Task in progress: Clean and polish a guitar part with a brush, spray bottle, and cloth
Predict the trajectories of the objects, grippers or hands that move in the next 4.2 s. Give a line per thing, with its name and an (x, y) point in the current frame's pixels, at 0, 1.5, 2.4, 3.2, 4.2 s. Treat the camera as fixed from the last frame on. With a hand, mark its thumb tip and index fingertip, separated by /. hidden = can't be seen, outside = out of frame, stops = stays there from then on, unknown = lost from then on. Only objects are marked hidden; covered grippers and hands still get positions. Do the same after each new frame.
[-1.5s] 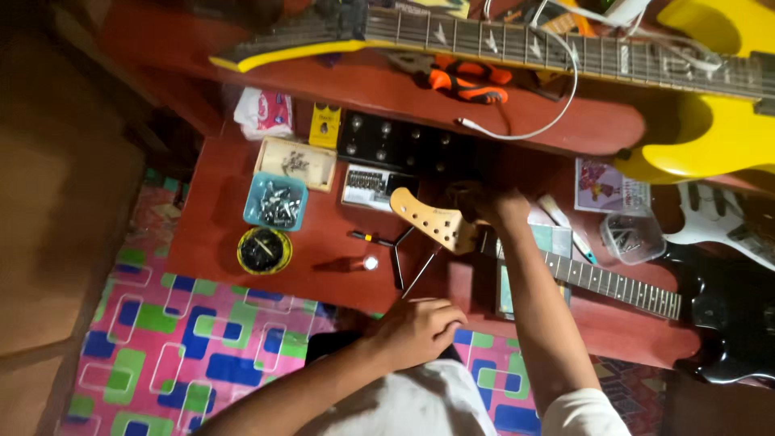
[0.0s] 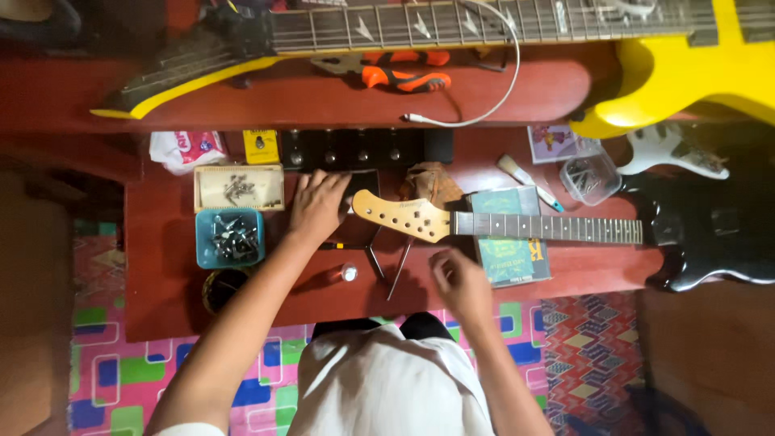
small paintbrush with white and teal handle: (530, 183) (534, 214) (304, 262) (426, 170) (304, 258)
square metal neck plate with black backing: (362, 184) (350, 327) (293, 358) (361, 279) (293, 336)
brown cloth: (431, 183) (431, 183) (431, 183) (435, 188) (304, 275)
small spray bottle with white top: (349, 274) (349, 274) (294, 271) (274, 263) (274, 263)
left hand: (349, 202)/(350, 177) (352, 330)/(348, 322) (269, 357)/(292, 338) (339, 274)/(362, 260) (278, 319)/(289, 314)
right hand: (432, 268)/(432, 263) (536, 249)/(528, 210) (285, 291)/(309, 250) (429, 175)/(442, 170) (311, 281)/(321, 278)

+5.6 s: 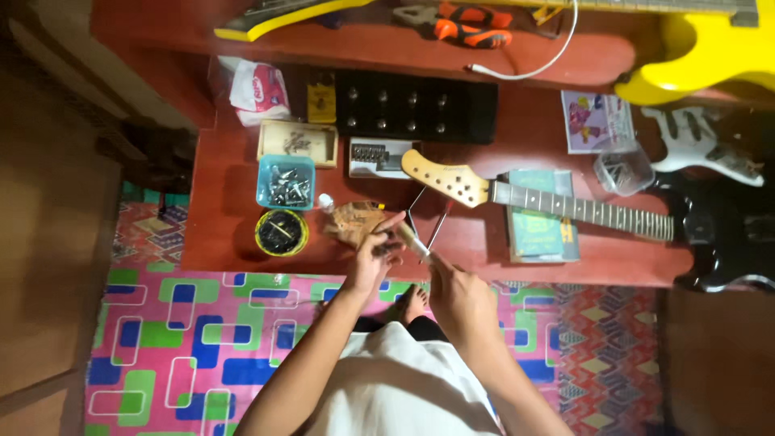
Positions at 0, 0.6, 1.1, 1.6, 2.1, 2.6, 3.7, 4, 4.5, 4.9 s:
small paintbrush with white and teal handle: (418, 246) (396, 248) (380, 258) (372, 278) (388, 275) (410, 252) (448, 254) (432, 246) (403, 253) (395, 255)
square metal neck plate with black backing: (390, 240) (394, 224) (376, 232) (355, 258) (358, 255) (395, 238) stops
gray metal tremolo block: (362, 168) (362, 168) (362, 168) (362, 168) (362, 168) (362, 168) (384, 183) (392, 188) (383, 228) (368, 245)
left hand: (384, 237)/(401, 215) (370, 216)/(392, 208) (357, 227)/(364, 219) (355, 236)/(363, 240) (343, 237)/(352, 251) (383, 236)/(381, 232) (397, 189)/(396, 185) (388, 198)/(384, 193) (371, 218)/(385, 208) (366, 229)/(366, 202)
right hand: (437, 271)/(430, 256) (419, 278)/(408, 251) (400, 284)/(393, 272) (397, 305)/(382, 301) (419, 298)/(396, 282) (427, 275)/(417, 259) (458, 269)/(452, 264) (448, 266)/(441, 255) (444, 277)/(411, 246) (437, 278)/(400, 248)

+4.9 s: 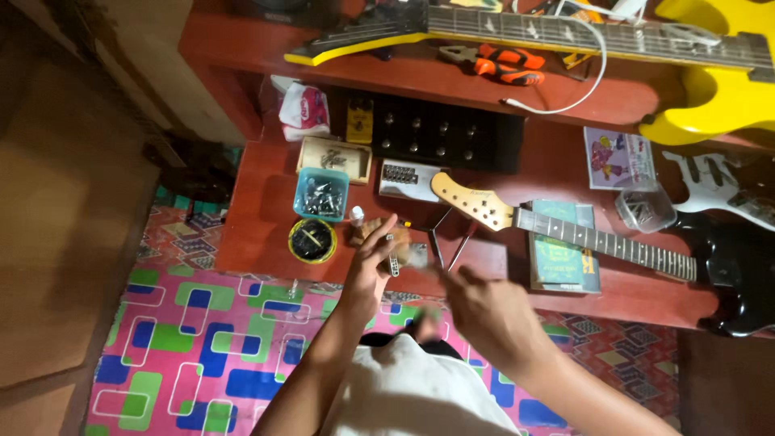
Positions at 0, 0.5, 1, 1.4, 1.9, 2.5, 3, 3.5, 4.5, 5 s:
small paintbrush with white and teal handle: (424, 264) (415, 262) (468, 255) (509, 245) (492, 282) (419, 284) (413, 282) (459, 286) (474, 223) (483, 284)
gray metal tremolo block: (394, 257) (389, 259) (427, 232) (456, 219) (446, 247) (378, 266) stops
chrome guitar bridge with saddles: (400, 174) (400, 174) (400, 174) (400, 174) (400, 174) (400, 174) (400, 174) (408, 182) (434, 208) (449, 241)
left hand: (393, 241)/(393, 217) (382, 247)/(403, 226) (420, 230)/(413, 203) (449, 228)/(443, 224) (452, 250)/(440, 229) (380, 269)/(374, 259) (408, 230)/(408, 228) (399, 174)/(402, 173) (417, 197)/(441, 204) (433, 232)/(461, 218)
right hand: (463, 289)/(429, 258) (458, 302)/(427, 257) (520, 280)/(482, 252) (543, 277)/(522, 248) (528, 294)/(498, 276) (438, 302)/(430, 293) (435, 304)/(426, 291) (474, 311)/(466, 293) (510, 256)/(488, 223) (535, 305)/(487, 277)

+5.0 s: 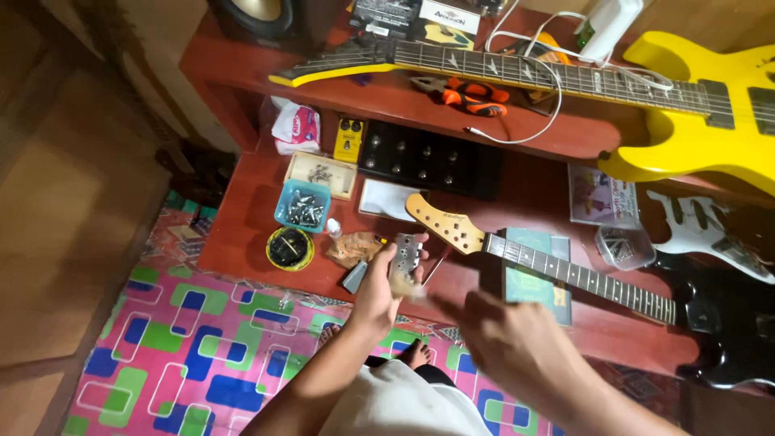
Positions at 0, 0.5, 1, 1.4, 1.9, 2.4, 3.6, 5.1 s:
small paintbrush with white and teal handle: (426, 298) (463, 319) (494, 317) (487, 323) (436, 303) (406, 284) (452, 296) (403, 247)
chrome guitar bridge with saddles: (407, 257) (452, 278) (459, 284) (459, 286) (436, 270) (366, 285) (437, 278) (334, 293)
left hand: (393, 247)/(422, 236) (438, 267)/(468, 250) (440, 271)/(468, 252) (434, 273)/(468, 254) (417, 263)/(443, 241) (378, 264)/(384, 248) (424, 259)/(446, 255) (317, 263)/(340, 280)
right hand: (474, 323)/(429, 292) (535, 366)/(496, 328) (579, 354)/(537, 318) (570, 362)/(537, 325) (495, 346)/(468, 302) (424, 299)/(401, 269) (498, 327)/(473, 281) (415, 270)/(410, 255)

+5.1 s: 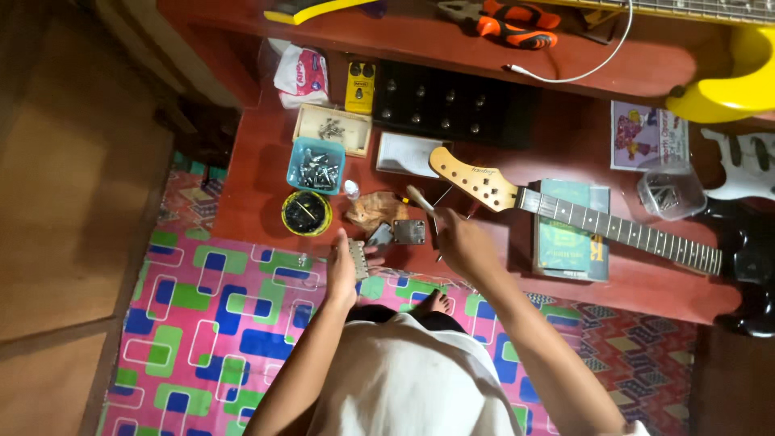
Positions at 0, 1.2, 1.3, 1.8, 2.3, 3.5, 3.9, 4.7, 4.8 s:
small paintbrush with white and teal handle: (426, 206) (398, 172) stops
square metal neck plate with black backing: (409, 231) (409, 231) (409, 231) (409, 231) (416, 228) hidden (408, 219) (447, 238) (447, 237)
small spray bottle with white top: (351, 190) (358, 177) (362, 179) (484, 249) (487, 248) (376, 247) (385, 240) (428, 237) (425, 235)
chrome guitar bridge with saddles: (357, 258) (359, 213) (368, 209) stops
left hand: (337, 228)/(362, 244) (367, 222)/(356, 212) (363, 216)/(353, 215) (411, 242)/(411, 214) (415, 243)/(410, 215) (383, 249)/(384, 228) (393, 245)/(397, 220) (436, 247)/(451, 227) (425, 246)/(442, 223)
right hand: (443, 234)/(437, 217) (345, 181)/(356, 172) (357, 179)/(373, 183) (479, 251)/(486, 239) (481, 255)/(498, 225) (411, 219)/(425, 215) (413, 220)/(418, 220) (458, 233)/(455, 236) (458, 236)/(457, 238)

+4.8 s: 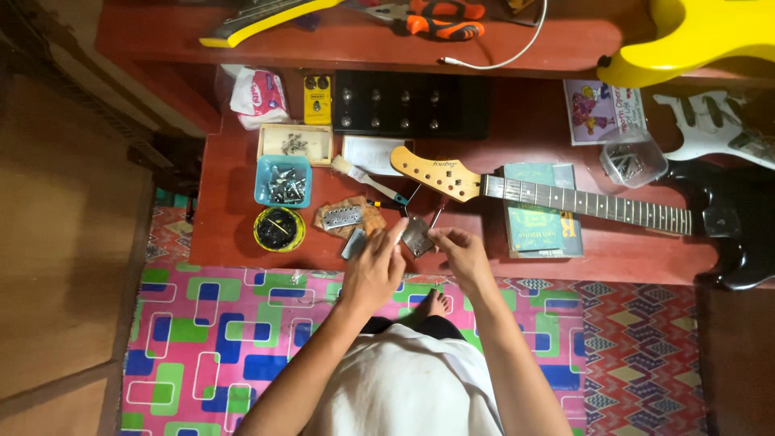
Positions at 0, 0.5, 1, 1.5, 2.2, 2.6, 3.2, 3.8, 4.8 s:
square metal neck plate with black backing: (418, 236) (433, 238) (422, 249) (402, 251) (355, 239) (361, 239) (388, 248) (445, 233) (440, 232)
brown cloth: (350, 217) (350, 217) (350, 217) (365, 218) (362, 203) (347, 194) (346, 213) stops
small spray bottle with white top: (395, 237) (398, 228) (397, 225) (397, 225) (397, 225) (397, 225) (397, 225) (400, 215) (404, 231)
left hand: (394, 248)/(407, 223) (405, 229)/(402, 215) (365, 236)/(358, 214) (358, 206)/(345, 202) (344, 188)/(343, 188) (323, 180)/(324, 176) (349, 234)/(349, 216) (404, 218)/(399, 189) (404, 238)/(413, 216)
right hand: (430, 233)/(429, 236) (443, 243)/(446, 242) (436, 256)/(436, 253) (415, 256)/(417, 254) (358, 245)/(364, 244) (370, 242)/(374, 241) (398, 257)/(401, 254) (450, 244)/(454, 235) (457, 244)/(445, 241)

